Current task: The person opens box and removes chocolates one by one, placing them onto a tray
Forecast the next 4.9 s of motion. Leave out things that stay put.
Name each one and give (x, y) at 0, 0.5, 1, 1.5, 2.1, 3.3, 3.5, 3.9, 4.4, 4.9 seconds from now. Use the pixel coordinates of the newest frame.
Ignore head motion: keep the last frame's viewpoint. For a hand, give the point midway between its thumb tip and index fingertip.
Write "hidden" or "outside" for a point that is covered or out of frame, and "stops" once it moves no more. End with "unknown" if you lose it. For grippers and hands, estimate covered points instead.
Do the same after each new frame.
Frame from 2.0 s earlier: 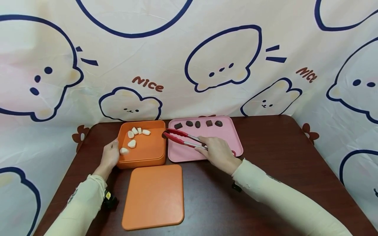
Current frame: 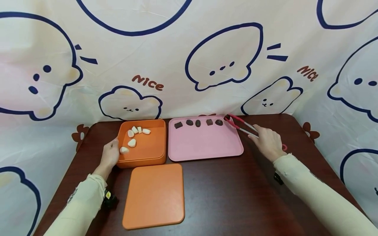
red and steel tongs: (246, 128) (245, 128) (246, 131) (243, 133) (222, 133) (179, 136) (174, 135) (166, 133) (161, 134) (160, 134)
right hand: (247, 131) (247, 133) (248, 135) (243, 135) (224, 135) (183, 141) (177, 141) (168, 139) (163, 140) (162, 139)

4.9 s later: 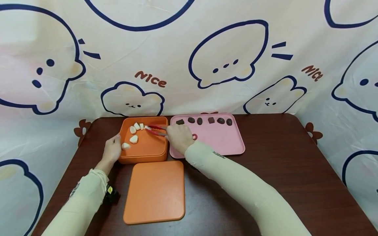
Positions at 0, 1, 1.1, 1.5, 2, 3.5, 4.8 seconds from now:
red and steel tongs: (162, 131) (173, 134) (177, 134) (187, 137) (201, 142) (202, 141) (170, 139)
white oval chocolate: (148, 128) (151, 125) (153, 126) (163, 127) (176, 133) (180, 141) (180, 141)
right hand: (164, 136) (178, 141) (182, 142) (192, 145) (204, 151) (204, 148) (173, 143)

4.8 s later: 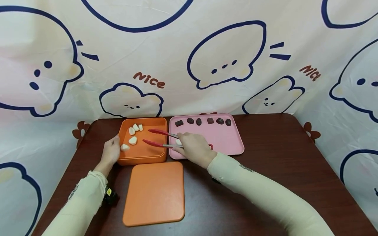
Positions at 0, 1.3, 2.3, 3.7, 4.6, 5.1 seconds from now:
red and steel tongs: (169, 140) (150, 142) (157, 140) (192, 144) (208, 149) (208, 148)
white rounded chocolate: (133, 140) (133, 140) (137, 135) (171, 134) (189, 140) (189, 139)
right hand: (172, 144) (154, 142) (161, 143) (197, 151) (211, 156) (212, 154)

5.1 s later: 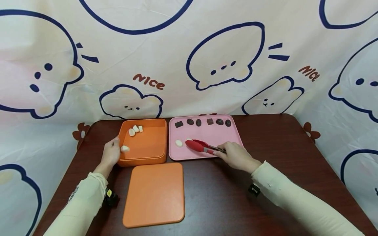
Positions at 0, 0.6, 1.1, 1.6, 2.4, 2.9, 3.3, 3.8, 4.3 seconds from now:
red and steel tongs: (208, 149) (209, 146) (209, 145) (207, 141) (193, 138) (181, 139) (172, 142) (162, 143) (153, 146)
right hand: (211, 155) (212, 153) (213, 151) (211, 149) (196, 145) (186, 147) (177, 149) (168, 149) (159, 151)

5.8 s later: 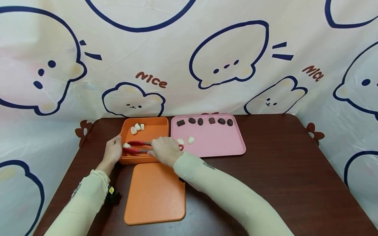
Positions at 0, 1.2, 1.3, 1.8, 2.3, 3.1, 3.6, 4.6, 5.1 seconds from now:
red and steel tongs: (145, 147) (157, 142) (159, 142) (173, 142) (187, 143) (207, 144) (218, 145) (222, 146) (221, 144)
white teardrop chocolate: (127, 146) (137, 139) (138, 138) (151, 136) (165, 136) (184, 136) (194, 135) (201, 138) (201, 138)
right hand: (149, 153) (164, 149) (165, 148) (178, 149) (192, 149) (211, 151) (221, 151) (225, 152) (225, 150)

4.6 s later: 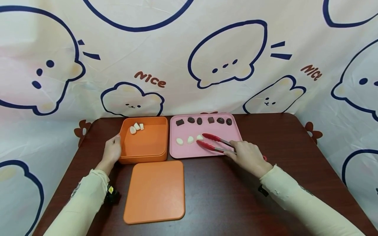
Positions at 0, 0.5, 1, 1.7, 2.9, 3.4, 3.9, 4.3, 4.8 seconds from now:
red and steel tongs: (221, 146) (219, 143) (204, 134) (183, 133) (162, 131) (157, 130) (157, 130) (159, 130) (162, 134)
right hand: (224, 151) (224, 149) (209, 142) (186, 140) (163, 137) (158, 135) (158, 135) (161, 135) (166, 140)

